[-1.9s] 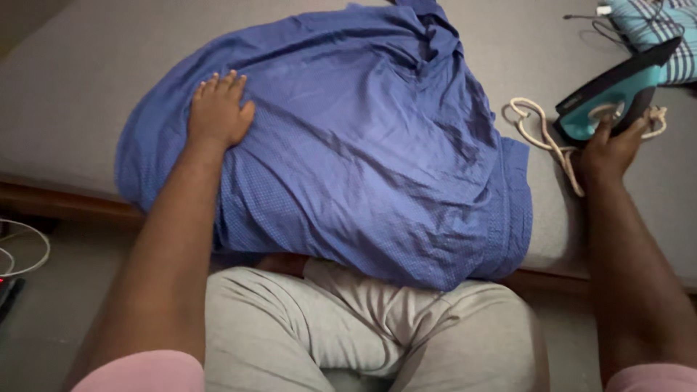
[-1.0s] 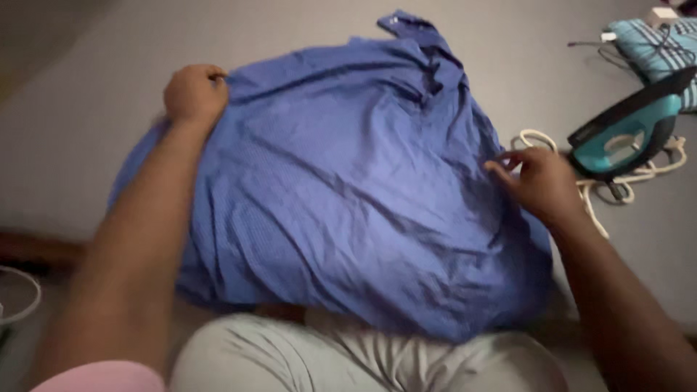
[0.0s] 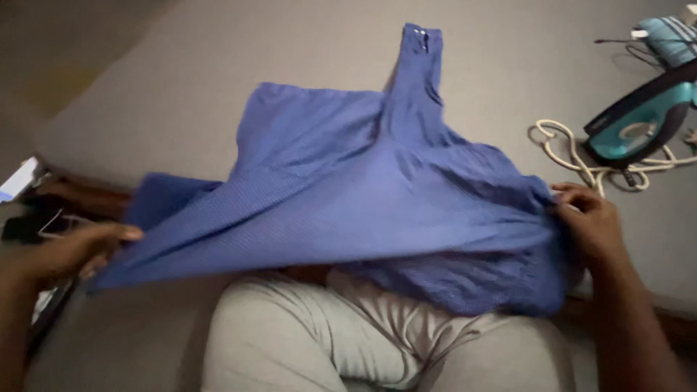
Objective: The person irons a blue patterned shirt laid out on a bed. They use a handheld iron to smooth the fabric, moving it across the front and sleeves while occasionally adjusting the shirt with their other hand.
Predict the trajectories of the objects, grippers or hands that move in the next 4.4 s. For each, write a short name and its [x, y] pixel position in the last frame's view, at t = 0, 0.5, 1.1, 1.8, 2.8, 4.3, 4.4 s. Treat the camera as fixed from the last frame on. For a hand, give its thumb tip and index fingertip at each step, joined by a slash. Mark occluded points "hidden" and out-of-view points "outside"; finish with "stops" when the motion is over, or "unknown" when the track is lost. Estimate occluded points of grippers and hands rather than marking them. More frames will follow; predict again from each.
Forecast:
blue patterned shirt: [370, 201] [383, 211] [383, 259] [354, 174] [364, 155] [354, 145] [367, 155]
left hand: [132, 229]/[146, 244] [263, 179]/[238, 172] [119, 230]/[138, 164] [199, 99]/[192, 73] [177, 212]/[176, 180] [234, 100]/[217, 85] [232, 97]/[217, 87]
right hand: [555, 207]/[560, 199] [525, 216]/[548, 201] [608, 220]/[626, 205] [550, 179]/[562, 163] [579, 254]/[580, 249] [460, 185]/[457, 191] [447, 310]/[443, 303]

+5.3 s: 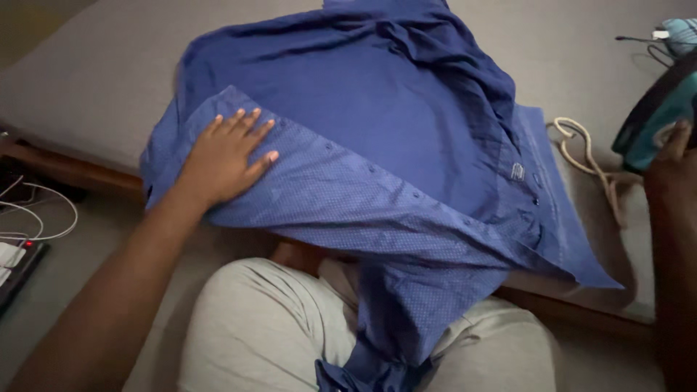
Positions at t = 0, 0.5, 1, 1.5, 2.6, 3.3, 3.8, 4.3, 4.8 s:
blue patterned shirt: [370, 158] [358, 147] [358, 147] [358, 147] [347, 127] [347, 135] [345, 128] [340, 130] [357, 140]
teal and black iron: [659, 122] [413, 152] [369, 57] [412, 124] [405, 67] [410, 126] [392, 58] [401, 144] [392, 63]
left hand: [273, 157]/[268, 120] [319, 143]/[313, 104] [343, 144]/[324, 102] [342, 144]/[325, 104] [404, 194]/[392, 188] [408, 198]/[398, 194] [406, 198]/[393, 202] [408, 199]/[396, 203] [327, 80]/[310, 46]
right hand: [676, 127]/[670, 132] [411, 149]/[416, 120] [357, 53]/[369, 23] [397, 127]/[409, 97] [392, 67]/[402, 40] [391, 125]/[407, 104] [372, 53]/[391, 33] [386, 146]/[402, 120] [375, 57]/[395, 33]

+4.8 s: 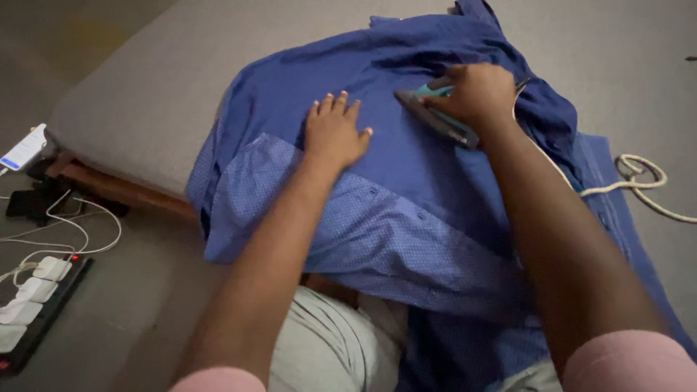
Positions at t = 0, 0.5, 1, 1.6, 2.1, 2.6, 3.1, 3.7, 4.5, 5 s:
teal and black iron: [442, 109] [452, 163] [459, 177] [449, 116] [470, 216] [434, 121] [443, 180] [458, 162] [463, 182] [459, 166]
left hand: [376, 130]/[359, 97] [368, 126]/[351, 94] [378, 134]/[373, 110] [379, 139]/[369, 107] [378, 139]/[368, 105] [382, 144]/[372, 111] [375, 137]/[366, 105] [373, 137]/[365, 105] stops
right hand: [425, 105]/[446, 80] [436, 165]/[452, 138] [443, 174]/[463, 147] [431, 116]/[452, 89] [449, 217]/[462, 188] [415, 118]/[442, 97] [426, 178]/[439, 151] [441, 158]/[457, 135] [450, 186]/[459, 157] [443, 172]/[457, 145]

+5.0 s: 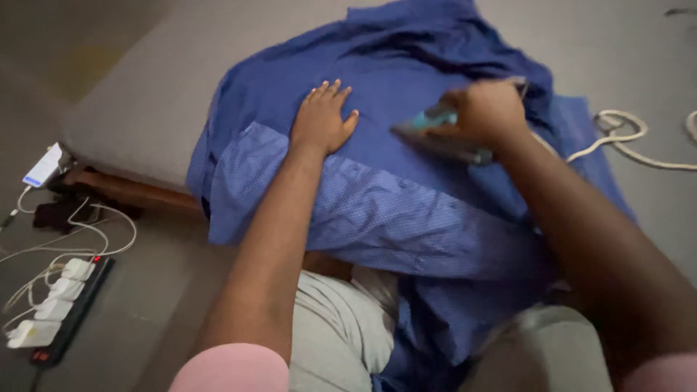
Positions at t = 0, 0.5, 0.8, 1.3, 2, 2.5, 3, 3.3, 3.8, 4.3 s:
teal and black iron: [444, 131] [421, 84] [436, 137] [439, 145] [422, 95] [459, 178] [409, 90] [409, 93] [452, 171] [429, 95]
right hand: [428, 137]/[441, 111] [401, 84]/[416, 64] [412, 143]/[430, 115] [418, 144]/[441, 118] [399, 93]/[422, 73] [425, 184]/[461, 154] [396, 56]/[429, 61] [393, 65]/[426, 68] [430, 145]/[466, 148] [414, 65]/[445, 70]

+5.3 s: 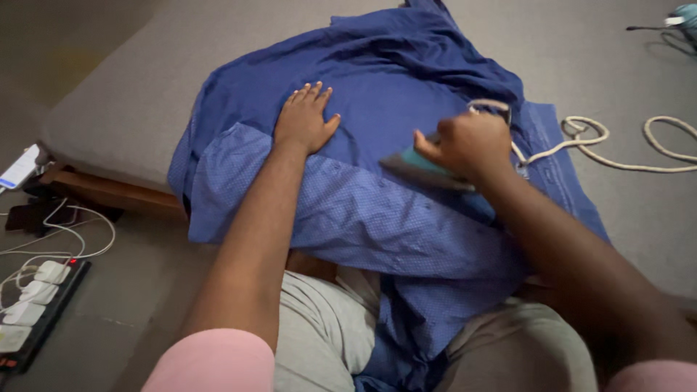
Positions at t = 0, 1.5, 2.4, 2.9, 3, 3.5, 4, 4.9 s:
teal and black iron: [430, 166] [420, 124] [448, 189] [422, 129] [420, 112] [420, 131] [429, 176] [405, 143]
right hand: [417, 137]/[448, 140] [407, 96]/[439, 103] [427, 169]/[460, 171] [412, 99]/[444, 105] [409, 84]/[439, 89] [406, 108]/[437, 114] [416, 148]/[445, 149] [385, 125]/[414, 124]

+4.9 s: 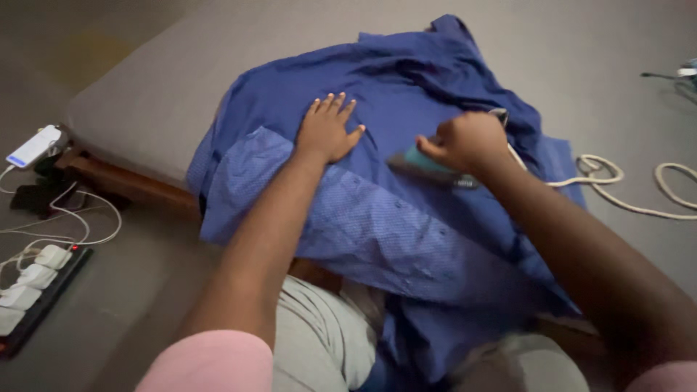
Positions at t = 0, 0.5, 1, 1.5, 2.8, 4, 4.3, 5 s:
teal and black iron: [436, 163] [434, 168] [402, 107] [456, 199] [470, 185] [487, 174] [503, 202] [487, 134]
left hand: [363, 129]/[352, 99] [360, 124]/[352, 96] [357, 129]/[350, 98] [358, 127]/[351, 97] [356, 127]/[349, 107] [337, 159]/[319, 138] [390, 175]/[382, 156] [403, 199]/[396, 170]
right hand: [420, 143]/[446, 145] [426, 145]/[452, 143] [391, 83]/[418, 86] [439, 183]/[469, 183] [460, 160]/[487, 163] [473, 146]/[507, 151] [499, 175]/[527, 179] [471, 111]/[504, 117]

